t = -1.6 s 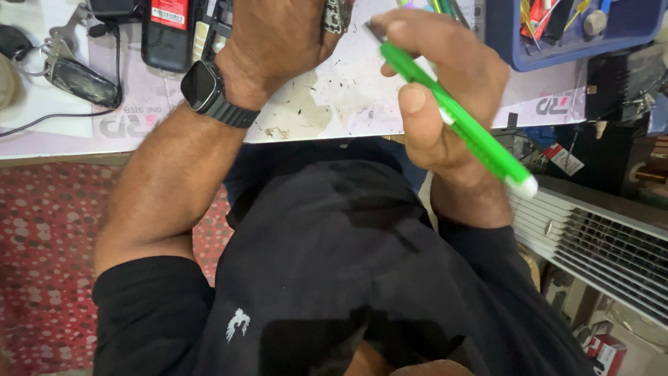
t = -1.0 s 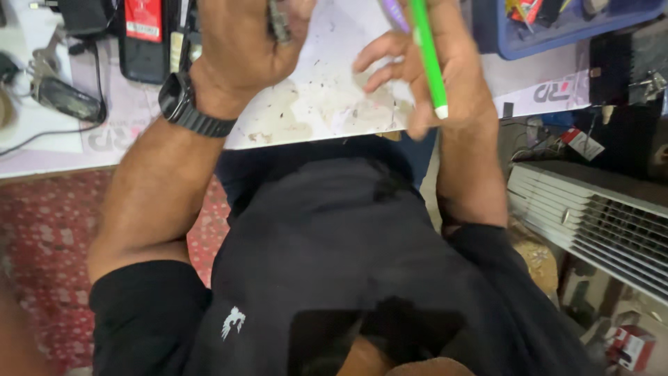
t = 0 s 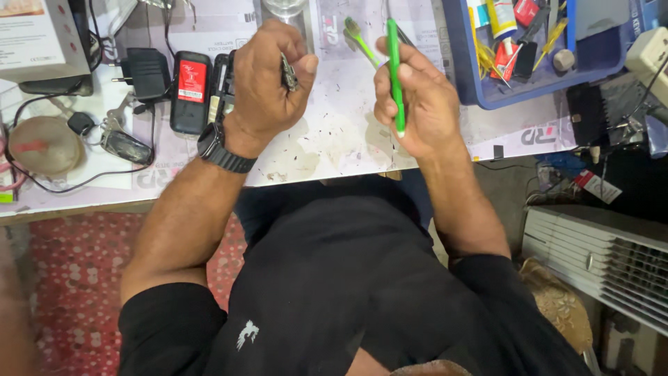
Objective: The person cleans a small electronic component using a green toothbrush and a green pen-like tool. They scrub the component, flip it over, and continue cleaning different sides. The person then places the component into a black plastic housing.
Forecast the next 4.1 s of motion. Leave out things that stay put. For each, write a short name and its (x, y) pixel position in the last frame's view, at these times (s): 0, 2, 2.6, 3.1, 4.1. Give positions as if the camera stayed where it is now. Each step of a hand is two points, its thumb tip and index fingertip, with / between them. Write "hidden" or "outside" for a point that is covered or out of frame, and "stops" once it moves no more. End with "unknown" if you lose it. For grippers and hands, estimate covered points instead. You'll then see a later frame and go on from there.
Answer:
green and purple toothbrush: (371, 54) (352, 66) (351, 64) (367, 67) (357, 76)
small phone circuit board: (287, 73) (308, 79) (318, 84) stops
left hand: (317, 54)/(292, 54) (321, 76)/(314, 53) (328, 86)/(323, 59) (333, 87)/(324, 68) (330, 93)/(325, 73)
right hand: (413, 60)/(389, 41) (364, 61)/(359, 42) (382, 58)/(370, 54) (387, 59)/(380, 60) (389, 60)/(374, 64)

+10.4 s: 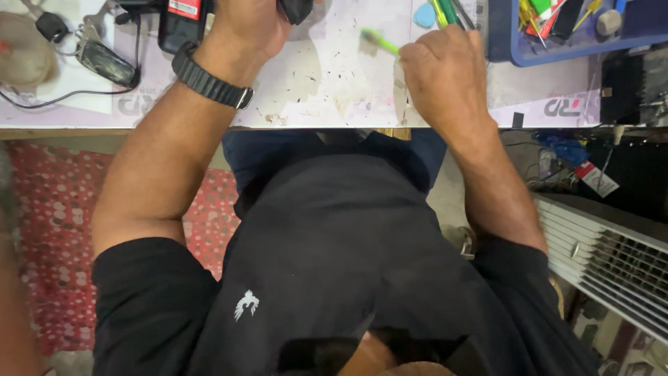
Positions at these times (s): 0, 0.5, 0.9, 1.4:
green and purple toothbrush: (407, 55) (443, 49) stops
small phone circuit board: hidden outside (341, 8) (348, 24)
right hand: (410, 58)/(406, 58) (366, 54)/(378, 15) (362, 28)/(353, 16) (357, 37)/(356, 16)

